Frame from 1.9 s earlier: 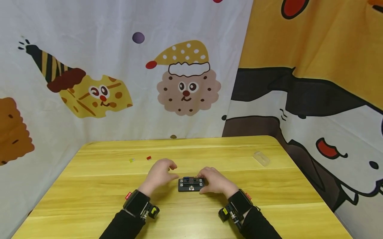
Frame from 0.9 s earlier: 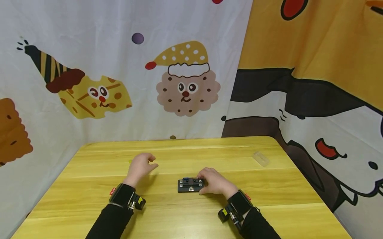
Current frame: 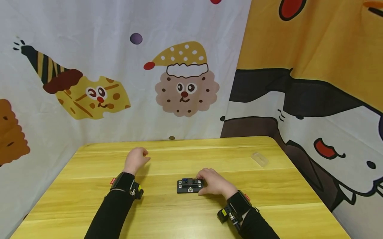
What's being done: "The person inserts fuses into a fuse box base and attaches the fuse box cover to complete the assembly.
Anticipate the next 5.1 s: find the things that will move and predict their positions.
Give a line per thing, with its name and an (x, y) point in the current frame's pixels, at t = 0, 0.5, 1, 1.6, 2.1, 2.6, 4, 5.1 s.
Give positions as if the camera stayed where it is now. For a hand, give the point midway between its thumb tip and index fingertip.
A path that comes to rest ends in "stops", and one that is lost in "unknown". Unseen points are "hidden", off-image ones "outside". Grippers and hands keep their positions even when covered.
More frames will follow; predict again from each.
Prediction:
red blade fuse: hidden hidden hidden hidden (148, 157) (148, 157) (167, 160) (185, 174)
left hand: (149, 157) (148, 159) (148, 160) (148, 161) (148, 161) (148, 161) (168, 162) (186, 176)

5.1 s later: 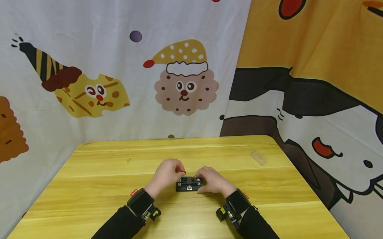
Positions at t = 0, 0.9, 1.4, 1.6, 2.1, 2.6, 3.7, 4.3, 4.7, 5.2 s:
red blade fuse: (184, 173) (195, 179) (195, 179) (195, 179) (195, 180) (195, 180) hidden (195, 180) stops
left hand: (186, 174) (196, 181) (197, 182) (197, 182) (197, 182) (196, 182) (195, 182) (195, 177) (189, 175) (177, 173)

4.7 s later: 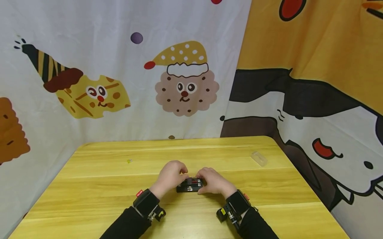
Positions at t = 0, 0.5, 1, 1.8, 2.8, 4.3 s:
left hand: (189, 175) (177, 173) (160, 167) (140, 160) (127, 164) (128, 164)

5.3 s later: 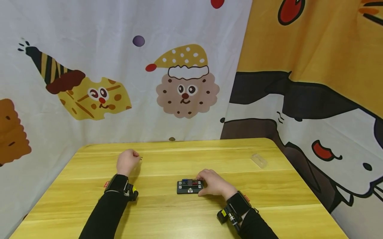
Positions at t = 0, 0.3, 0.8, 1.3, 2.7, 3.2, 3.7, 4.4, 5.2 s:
yellow blade fuse: (141, 158) (148, 157) (163, 163) (174, 172) hidden hidden hidden hidden hidden
left hand: (139, 158) (147, 156) (163, 163) (175, 172) (188, 183) stops

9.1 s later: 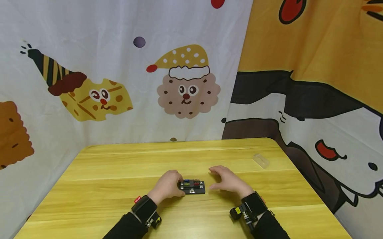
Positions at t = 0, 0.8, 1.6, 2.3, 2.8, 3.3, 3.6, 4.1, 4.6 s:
clear plastic fuse box cover: (261, 161) (261, 161) (260, 159) (260, 160) (245, 161) (230, 165) (221, 167) (205, 174) (194, 179)
right hand: (211, 179) (241, 164) (260, 159) (266, 162) (250, 162) (234, 165) (225, 167) (208, 174) (197, 179)

